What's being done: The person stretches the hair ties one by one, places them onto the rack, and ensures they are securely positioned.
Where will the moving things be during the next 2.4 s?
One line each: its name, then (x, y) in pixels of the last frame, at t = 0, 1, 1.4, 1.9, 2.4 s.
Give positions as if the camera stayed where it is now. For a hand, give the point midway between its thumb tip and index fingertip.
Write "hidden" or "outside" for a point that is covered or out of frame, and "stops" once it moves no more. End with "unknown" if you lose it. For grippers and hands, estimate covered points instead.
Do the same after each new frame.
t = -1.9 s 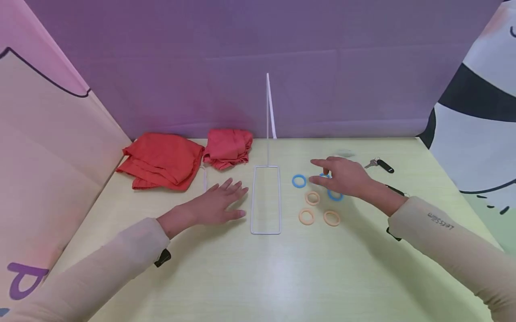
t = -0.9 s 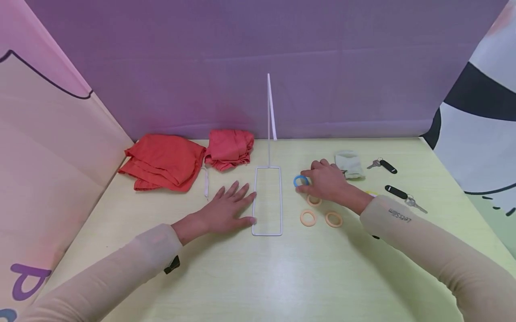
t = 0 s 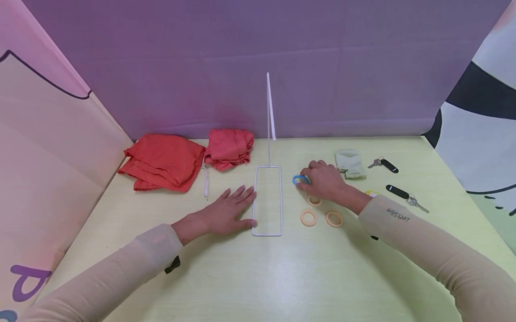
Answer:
blue hair tie: (301, 181) (301, 149) (285, 161) (272, 130) (273, 111)
right hand: (291, 181) (291, 153) (277, 161) (267, 130) (268, 111)

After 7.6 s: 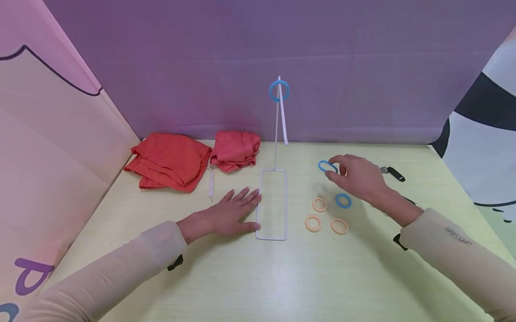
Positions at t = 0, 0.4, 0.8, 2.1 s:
blue hair tie: (327, 167) (315, 156) (304, 166) (282, 109)
right hand: (319, 169) (309, 159) (296, 166) (278, 110)

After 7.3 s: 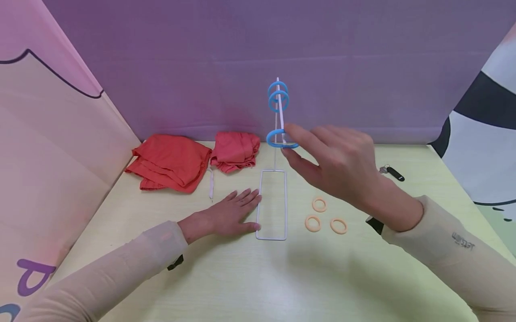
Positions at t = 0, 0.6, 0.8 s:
blue hair tie: (282, 139) (282, 117) (279, 114)
right hand: (278, 139) (277, 118) (274, 115)

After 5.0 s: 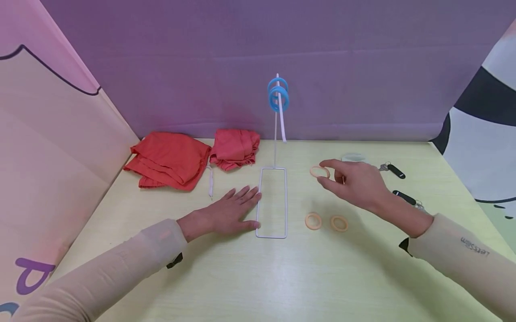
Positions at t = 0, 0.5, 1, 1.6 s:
orange hair tie: (319, 172) (311, 163) (290, 141) (284, 114)
right hand: (311, 175) (302, 166) (284, 140) (278, 113)

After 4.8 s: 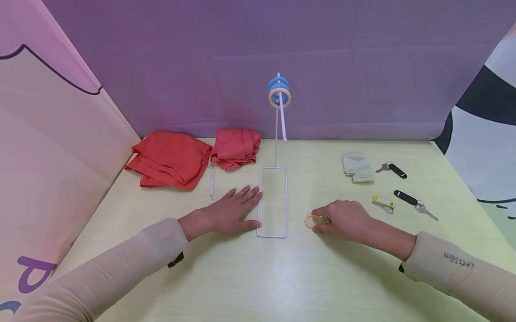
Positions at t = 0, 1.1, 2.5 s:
orange hair tie: (313, 221) (310, 191) (288, 107)
right hand: (304, 220) (301, 193) (282, 111)

